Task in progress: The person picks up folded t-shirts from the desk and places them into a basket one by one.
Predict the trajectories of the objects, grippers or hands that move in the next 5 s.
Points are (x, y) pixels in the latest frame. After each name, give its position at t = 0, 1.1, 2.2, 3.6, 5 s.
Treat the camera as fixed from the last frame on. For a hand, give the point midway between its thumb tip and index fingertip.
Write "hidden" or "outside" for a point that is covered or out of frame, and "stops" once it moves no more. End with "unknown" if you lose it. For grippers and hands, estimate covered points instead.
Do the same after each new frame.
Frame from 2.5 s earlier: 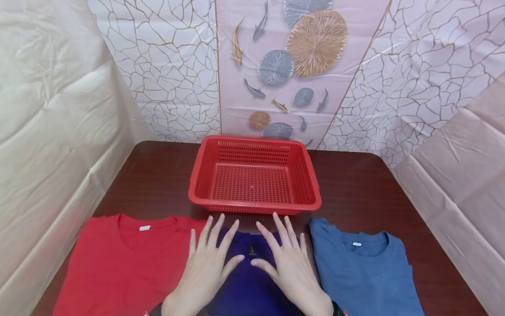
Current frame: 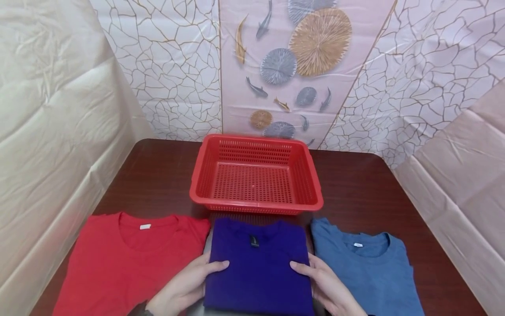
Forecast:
folded purple t-shirt: (259, 266) (261, 209) (261, 168) (255, 185) (255, 183)
left hand: (236, 253) (235, 196) (241, 159) (241, 171) (212, 204)
right hand: (294, 254) (301, 198) (291, 165) (279, 178) (233, 219)

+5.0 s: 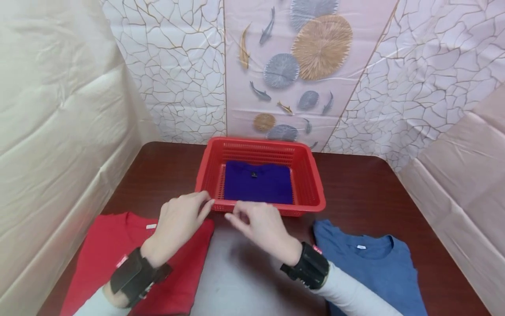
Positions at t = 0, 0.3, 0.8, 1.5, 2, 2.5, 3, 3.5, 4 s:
folded red t-shirt: (122, 246) (122, 246) (122, 246) (139, 259) (139, 256) (136, 255) (143, 241) (169, 213) (205, 194)
left hand: (216, 204) (180, 225) (115, 238) (108, 239) (113, 241) unknown
right hand: (237, 218) (219, 242) (214, 251) (203, 243) (192, 238) (186, 235) (200, 213) (228, 190) (260, 177)

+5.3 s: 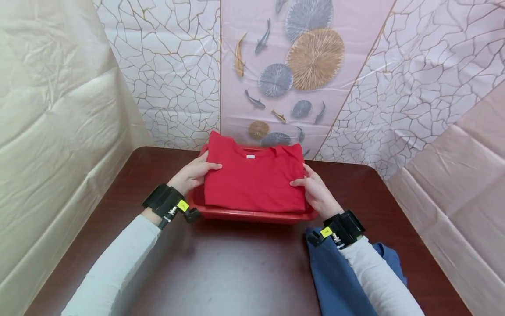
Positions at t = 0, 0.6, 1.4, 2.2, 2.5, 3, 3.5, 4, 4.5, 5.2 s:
folded steel-blue t-shirt: (343, 281) (343, 281) (343, 281) (343, 281) (343, 281) (343, 281) (343, 281) (360, 274) (359, 270) (356, 254)
left hand: (225, 157) (229, 169) (238, 200) (256, 191) (287, 216) (306, 255) (319, 264) (320, 256) (329, 253) (324, 224)
right hand: (297, 171) (295, 179) (274, 202) (287, 193) (307, 212) (364, 251) (403, 277) (387, 269) (389, 270) (388, 244)

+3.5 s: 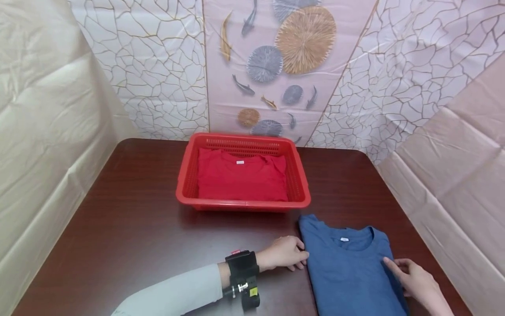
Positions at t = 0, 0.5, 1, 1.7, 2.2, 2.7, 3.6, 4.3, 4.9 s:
folded steel-blue t-shirt: (352, 272) (353, 272) (354, 272) (352, 257) (316, 229) (277, 200) (245, 177) (241, 178) (239, 173)
left hand: (312, 253) (313, 244) (322, 241) (316, 213) (287, 190) (252, 169) (222, 154) (225, 157) unknown
right hand: (394, 261) (379, 253) (380, 255) (380, 230) (351, 203) (316, 181) (283, 163) (271, 177) (262, 192)

